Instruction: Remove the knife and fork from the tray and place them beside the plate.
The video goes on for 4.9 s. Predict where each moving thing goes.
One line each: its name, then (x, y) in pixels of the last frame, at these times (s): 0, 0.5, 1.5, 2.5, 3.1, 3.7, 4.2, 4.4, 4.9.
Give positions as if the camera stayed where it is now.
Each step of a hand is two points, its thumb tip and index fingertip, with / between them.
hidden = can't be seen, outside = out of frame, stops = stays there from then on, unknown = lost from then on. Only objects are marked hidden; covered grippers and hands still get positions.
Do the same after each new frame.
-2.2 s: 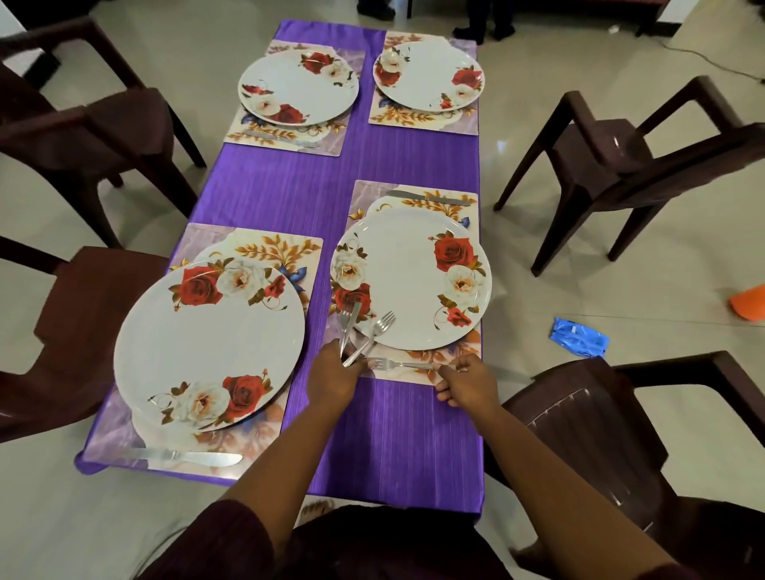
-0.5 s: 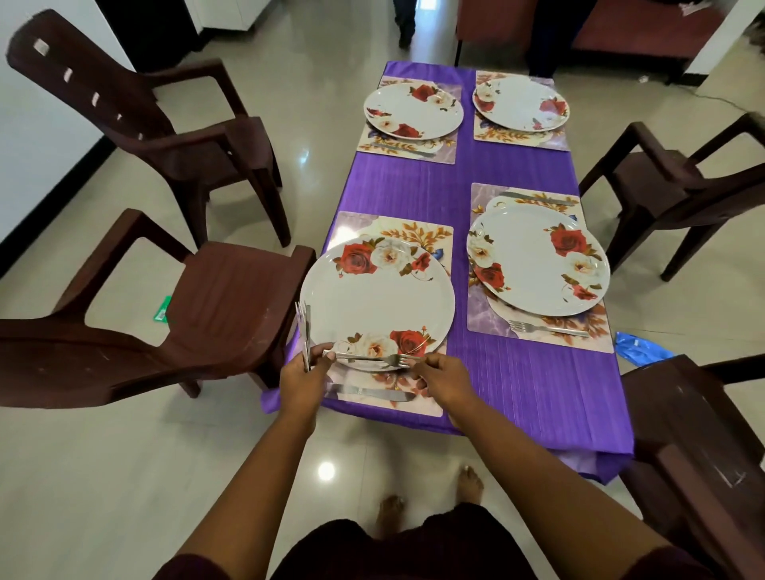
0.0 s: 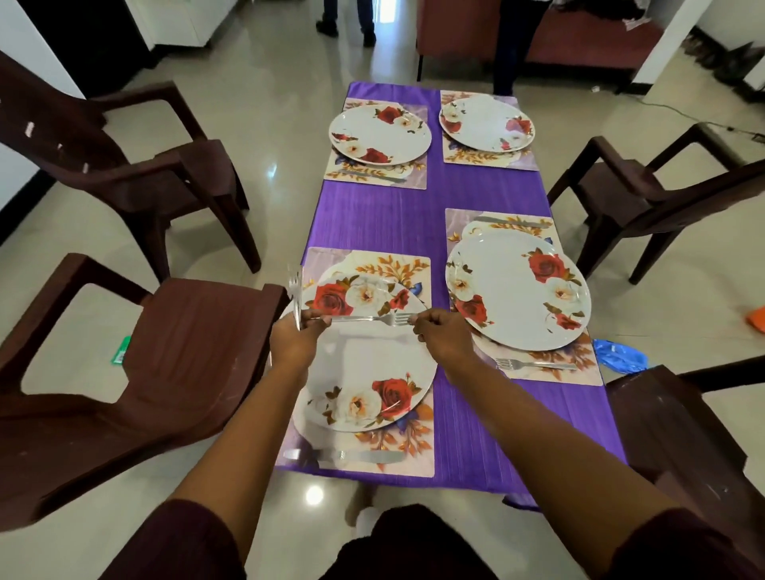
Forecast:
silver fork: (368, 318) (370, 276) (370, 283) (372, 268) stops
silver fork: (298, 299) (324, 232) (328, 236) (340, 237) (442, 436) outside outside outside outside
silver fork: (294, 303) (322, 235) (324, 238) (335, 238) (421, 460) (647, 546) outside outside outside
left hand: (329, 319)/(324, 316) (338, 255)/(336, 254) (342, 254)/(335, 258) (352, 258)/(364, 260) (450, 450)/(462, 470) (687, 570)/outside outside outside outside
right hand: (417, 321)/(412, 327) (410, 262)/(409, 268) (404, 265)/(409, 274) (420, 274)/(421, 281) (455, 434)/(449, 443) outside outside outside outside

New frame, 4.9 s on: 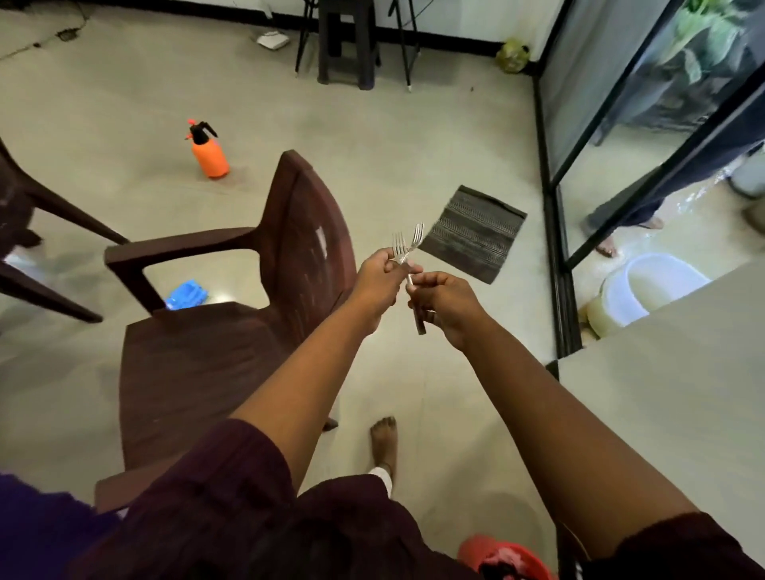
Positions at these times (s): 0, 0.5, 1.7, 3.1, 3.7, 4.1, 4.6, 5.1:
silver fork: (412, 287) (395, 180) (276, 80) outside outside outside outside outside
silver fork: (406, 251) (400, 156) (273, 90) outside outside outside outside outside
left hand: (406, 258)/(409, 255) (401, 162)/(402, 174) (255, 77)/(263, 82) outside outside outside outside outside
right hand: (406, 286)/(411, 278) (396, 148)/(398, 163) (268, 83)/(265, 78) outside outside outside outside outside

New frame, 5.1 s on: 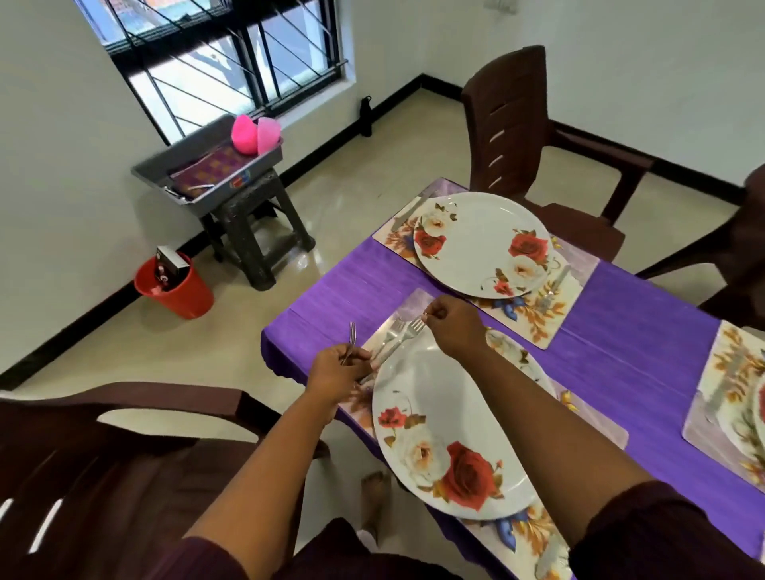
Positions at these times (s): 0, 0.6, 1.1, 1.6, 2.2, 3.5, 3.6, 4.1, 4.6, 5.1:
silver fork: (396, 344) (499, 356) (712, 552) outside outside outside outside outside stops
silver fork: (350, 344) (471, 344) (703, 528) outside outside outside outside outside outside outside
left hand: (372, 371)/(368, 362) (494, 361)/(494, 360) outside/(723, 574) outside outside outside outside outside outside outside
right hand: (426, 318)/(428, 319) (530, 327)/(529, 322) outside outside outside outside outside outside outside outside

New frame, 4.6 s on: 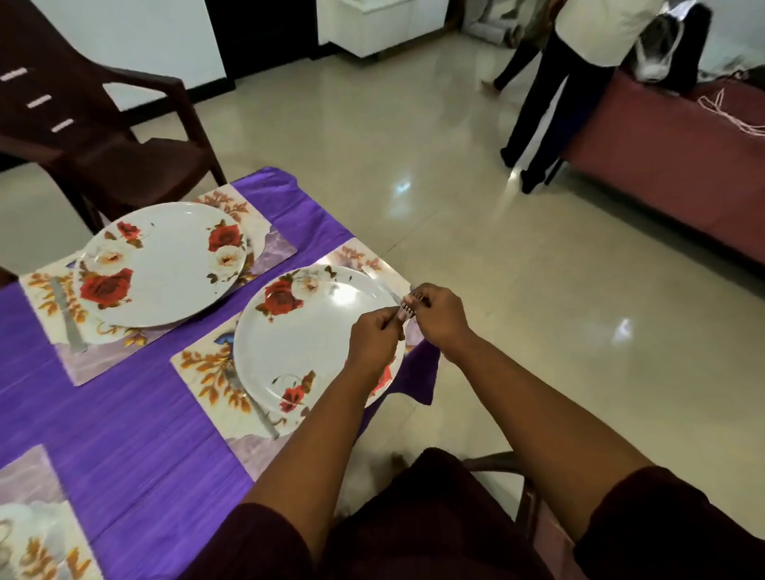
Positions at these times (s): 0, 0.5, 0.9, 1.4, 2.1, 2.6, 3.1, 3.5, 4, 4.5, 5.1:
silver fork: (400, 313) (427, 243) (500, 178) (476, 151) (387, 72) (303, 26) (226, 48) (163, 56) (198, 104) (213, 135) (208, 153)
left hand: (402, 311)/(409, 330) (423, 248)/(430, 261) (481, 196)/(488, 205) (460, 174)/(466, 186) (367, 107)/(376, 113) (283, 83)/(287, 76) (196, 109)/(195, 107) (144, 151)/(138, 149) (232, 210)/(227, 209) (251, 222)/(252, 223) (244, 236)/(255, 235)
right hand: (411, 297)/(406, 305) (423, 242)/(425, 251) (482, 190)/(484, 196) (463, 172)/(462, 177) (370, 100)/(370, 103) (274, 76)/(275, 81) (183, 111)/(186, 113) (141, 150)/(139, 151) (218, 183)/(215, 179) (228, 195)/(229, 205) (229, 199)/(230, 214)

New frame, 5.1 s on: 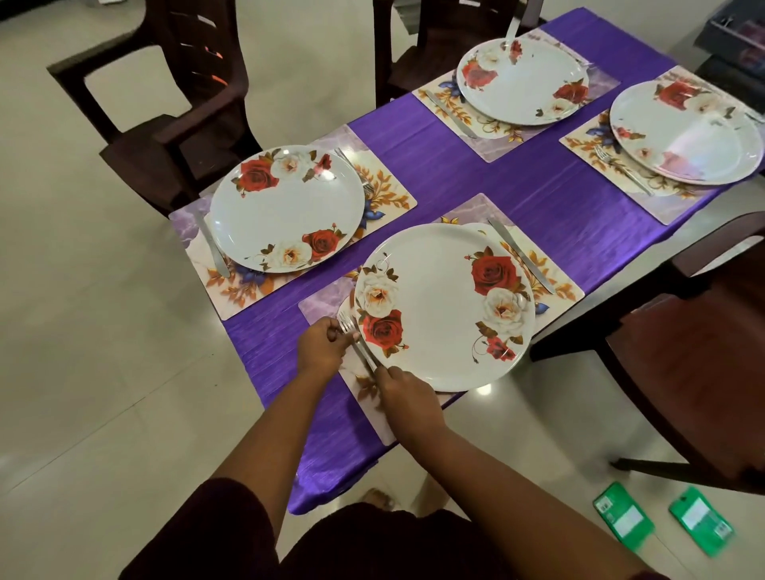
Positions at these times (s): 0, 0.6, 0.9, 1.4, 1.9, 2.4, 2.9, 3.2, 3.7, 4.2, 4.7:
silver fork: (362, 347) (363, 348) (365, 354) (383, 355) (406, 355) (431, 355) (431, 355) (431, 355) (431, 355) (447, 338) (469, 335)
left hand: (356, 333)/(343, 333) (355, 331)/(336, 326) (348, 325)/(333, 327) (420, 329)/(394, 302) (584, 356)/(558, 303) (430, 284)/(414, 267) (355, 321)/(357, 317) (358, 312)/(358, 310) (345, 317)/(347, 311) (360, 340)/(334, 340) (354, 345)/(340, 340)
right hand: (376, 397)/(374, 371) (374, 401)/(373, 373) (384, 407)/(382, 377) (458, 403)/(467, 362) (595, 409)/(625, 370) (551, 327)/(556, 313) (518, 300)/(525, 292) (512, 291)/(522, 281) (540, 287)/(533, 255) (549, 267)/(547, 263) (546, 272)/(549, 267)

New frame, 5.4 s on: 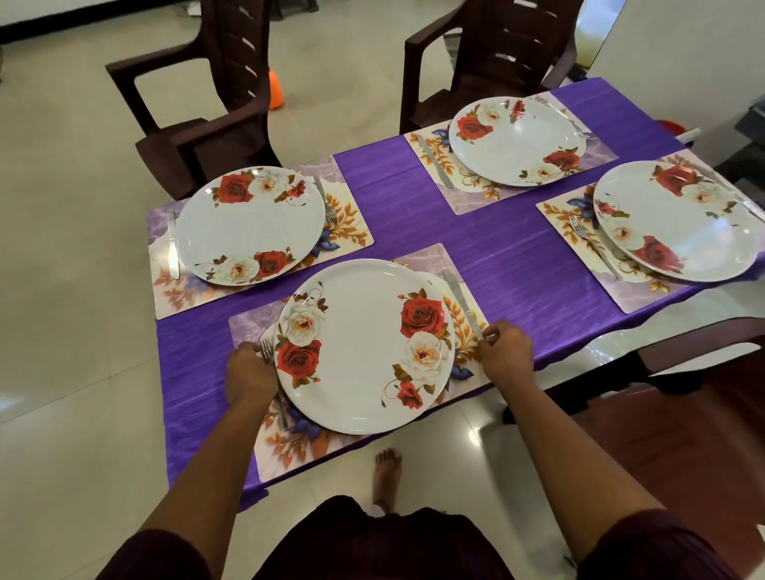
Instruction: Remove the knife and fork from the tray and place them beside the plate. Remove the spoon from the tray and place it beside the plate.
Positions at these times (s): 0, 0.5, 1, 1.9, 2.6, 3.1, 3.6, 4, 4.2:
left hand: (267, 361)/(255, 354) (272, 361)/(255, 356) (287, 350)/(247, 332) (270, 386)/(255, 364) (371, 282)/(347, 256) (653, 385)/(657, 322) outside outside outside
right hand: (480, 338)/(487, 333) (444, 348)/(454, 343) (455, 340)/(471, 339) (513, 343)/(518, 343) (557, 345)/(574, 335) (699, 456)/(760, 442) outside outside outside

